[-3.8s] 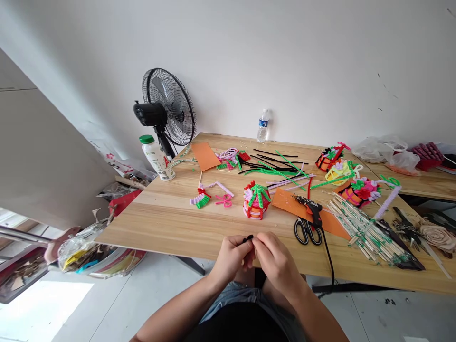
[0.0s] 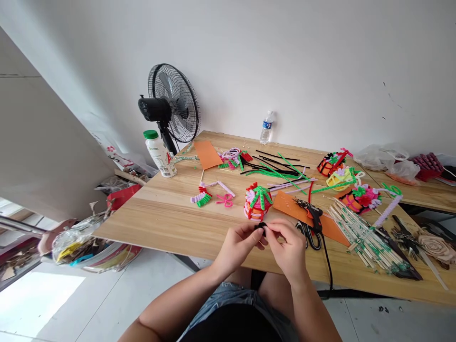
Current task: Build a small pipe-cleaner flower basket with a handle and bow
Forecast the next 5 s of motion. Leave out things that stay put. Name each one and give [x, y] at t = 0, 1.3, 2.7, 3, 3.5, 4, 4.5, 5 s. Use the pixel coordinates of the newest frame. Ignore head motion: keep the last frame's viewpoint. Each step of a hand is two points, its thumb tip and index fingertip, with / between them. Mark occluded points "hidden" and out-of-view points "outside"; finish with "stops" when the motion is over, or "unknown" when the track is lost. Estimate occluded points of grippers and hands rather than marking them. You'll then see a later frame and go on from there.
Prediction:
black pipe-cleaner flower: [261, 228] [257, 201] stops
left hand: [265, 229]/[267, 233] [255, 202]/[260, 183] [259, 204]/[265, 187] stops
right hand: [269, 225]/[265, 228] [264, 201]/[261, 202] [265, 203]/[262, 201] [265, 204]/[262, 199] [264, 208]/[262, 195] stops

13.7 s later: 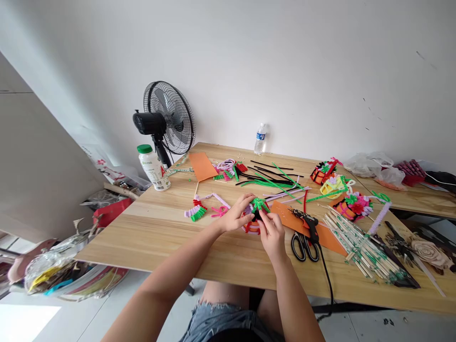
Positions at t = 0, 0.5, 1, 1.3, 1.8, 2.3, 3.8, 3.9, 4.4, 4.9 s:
green folded pipe-cleaner piece: [198, 215] [198, 215] [198, 215] [198, 215] [198, 215] [198, 215] hidden [190, 213] [254, 254] [256, 263]
left hand: [254, 216]/[258, 198] [254, 215]/[259, 197] [254, 216]/[259, 197] [254, 215]/[259, 197] [253, 215]/[259, 196] [246, 217]/[246, 190] [199, 212]/[203, 209] [199, 210]/[202, 209] [254, 248]/[258, 252] [261, 263]/[263, 266]
right hand: [261, 221]/[259, 208] [261, 221]/[258, 208] [261, 221]/[258, 208] [261, 221]/[258, 209] [260, 221]/[259, 209] [276, 220]/[272, 208] [279, 222]/[269, 221] [279, 223]/[270, 222] [256, 251]/[253, 246] [259, 256]/[255, 258]

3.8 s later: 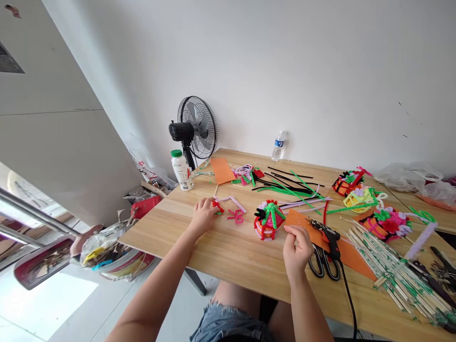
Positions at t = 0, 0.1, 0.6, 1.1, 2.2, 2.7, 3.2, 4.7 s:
green folded pipe-cleaner piece: hidden [209, 213] [267, 258] [269, 267] [273, 267] [269, 264] [269, 272] [266, 262]
left hand: [216, 213]/[221, 210] [217, 211]/[220, 210] [267, 253]/[271, 258] [274, 268]/[276, 273] [279, 273]/[277, 300] [276, 270]/[262, 289] [274, 278]/[265, 295] [267, 266]/[268, 282]
right hand: [294, 231]/[284, 229] [295, 232]/[284, 229] [270, 257]/[267, 251] [273, 262]/[268, 264] [278, 264]/[279, 273] [277, 272]/[269, 271] [279, 279]/[269, 280] [276, 268]/[268, 259]

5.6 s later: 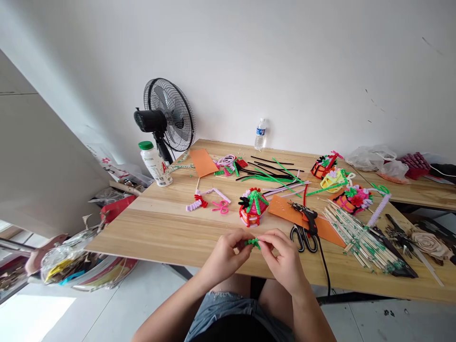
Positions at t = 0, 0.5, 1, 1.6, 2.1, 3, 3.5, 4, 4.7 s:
green folded pipe-cleaner piece: [252, 243] [255, 240] [255, 235] [248, 233] [250, 237] [254, 245] [254, 241] [253, 243] [256, 253]
left hand: [250, 246]/[256, 242] [254, 242]/[260, 240] [255, 238]/[259, 231] [253, 233]/[249, 235] [251, 236]/[249, 234] [249, 246]/[252, 249] [251, 239]/[255, 247] [257, 240]/[258, 250] [261, 248]/[262, 255]
right hand: [263, 241]/[255, 240] [263, 239]/[257, 239] [264, 236]/[257, 233] [248, 243]/[254, 240] [259, 240]/[254, 236] [259, 242]/[252, 244] [257, 241]/[255, 238] [262, 239]/[259, 244] [261, 245]/[256, 246]

